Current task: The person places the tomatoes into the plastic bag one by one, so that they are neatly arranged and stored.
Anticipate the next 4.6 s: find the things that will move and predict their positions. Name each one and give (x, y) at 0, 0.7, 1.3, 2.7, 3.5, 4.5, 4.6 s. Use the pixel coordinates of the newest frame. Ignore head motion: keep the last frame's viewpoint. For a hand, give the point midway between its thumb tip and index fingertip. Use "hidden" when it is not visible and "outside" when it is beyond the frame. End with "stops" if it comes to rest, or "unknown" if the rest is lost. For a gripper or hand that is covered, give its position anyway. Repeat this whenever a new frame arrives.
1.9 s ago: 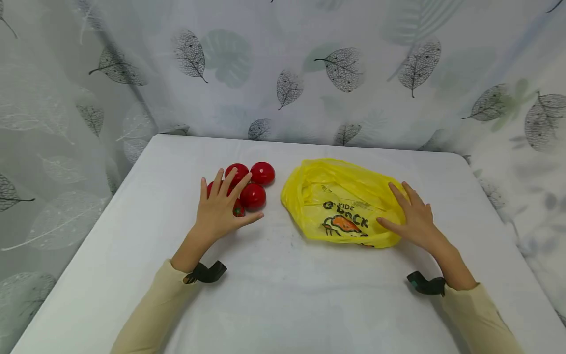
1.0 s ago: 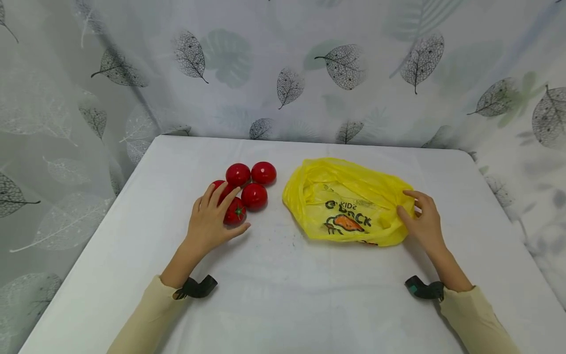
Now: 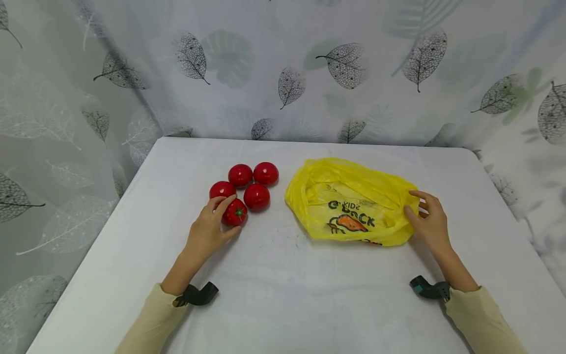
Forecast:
red tomato with green stem: (233, 212) (233, 208) (250, 195) (294, 179) (317, 179) (323, 177) (324, 178)
left hand: (240, 213) (240, 209) (255, 195) (300, 180) (323, 179) (329, 178) (330, 177)

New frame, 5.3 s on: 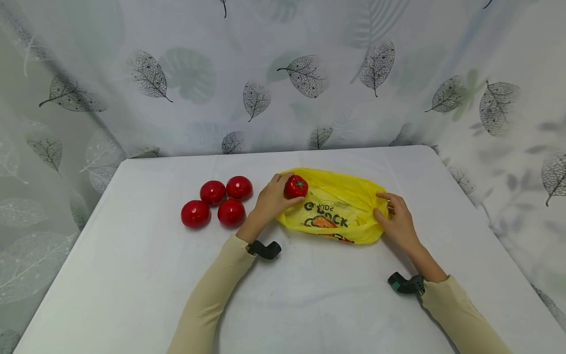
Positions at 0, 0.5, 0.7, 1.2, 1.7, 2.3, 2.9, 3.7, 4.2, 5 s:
red tomato: (231, 212) (231, 212) (231, 212) (231, 212) (231, 212) (231, 212) (232, 212) (239, 208) (257, 198) (288, 197)
left hand: (301, 186) (300, 185) (298, 185) (285, 186) (268, 196) (244, 207) (241, 213) (248, 208) (265, 199) (296, 199)

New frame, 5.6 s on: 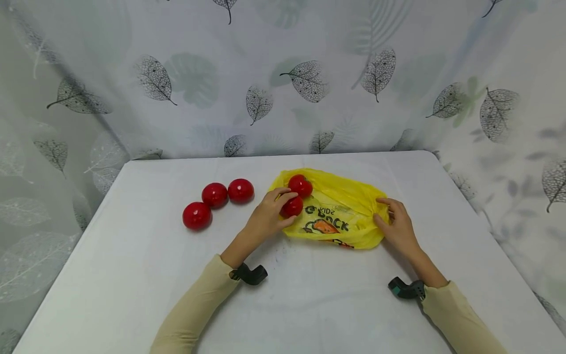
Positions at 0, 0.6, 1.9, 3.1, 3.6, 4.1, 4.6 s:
left hand: (299, 207) (299, 208) (278, 199) (202, 206) (202, 213) stops

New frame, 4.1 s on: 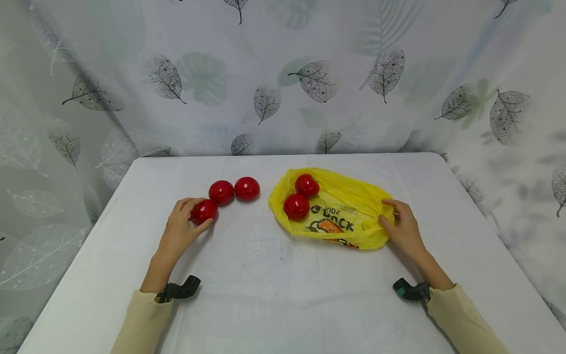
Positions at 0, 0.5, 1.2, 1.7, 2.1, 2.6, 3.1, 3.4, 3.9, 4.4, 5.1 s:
red tomato: (203, 212) (202, 210) (205, 201) (218, 193) (235, 179) (264, 175) (291, 176) (305, 179) (326, 187) (333, 189) (337, 192)
left hand: (209, 211) (208, 209) (210, 200) (224, 192) (241, 179) (269, 176) (297, 176) (312, 179) (333, 187) (342, 189) (346, 192)

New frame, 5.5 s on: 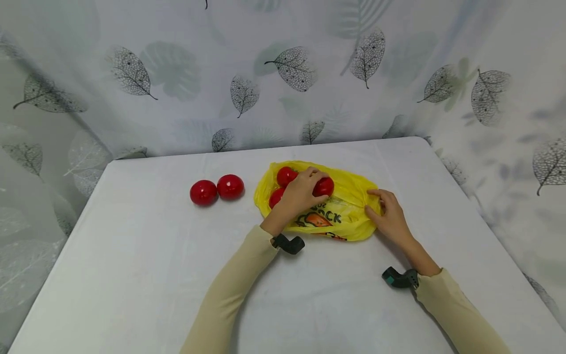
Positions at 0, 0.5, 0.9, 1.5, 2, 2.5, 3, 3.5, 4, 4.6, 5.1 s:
red tomato: (203, 192) (203, 192) (203, 192) (203, 192) (203, 192) (203, 192) (203, 192) (203, 194) (202, 194) (203, 190) (217, 185)
left hand: (331, 187) (330, 186) (322, 183) (296, 184) (263, 185) (233, 187) (215, 186) (211, 191) (211, 191) (212, 188) (227, 185)

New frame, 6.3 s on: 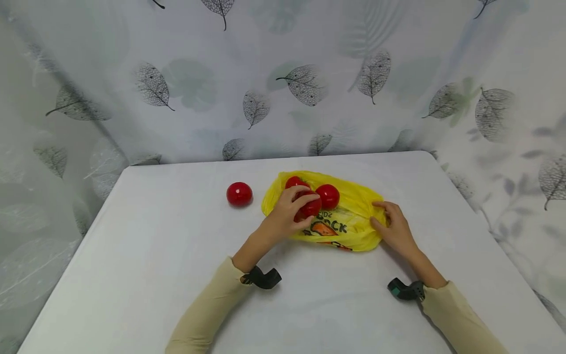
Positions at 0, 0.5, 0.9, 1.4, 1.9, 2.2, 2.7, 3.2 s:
red tomato: (308, 204) (324, 219) stops
left hand: (318, 208) (333, 223) (334, 227) (333, 223) (312, 204) (283, 191) (249, 185) (250, 189)

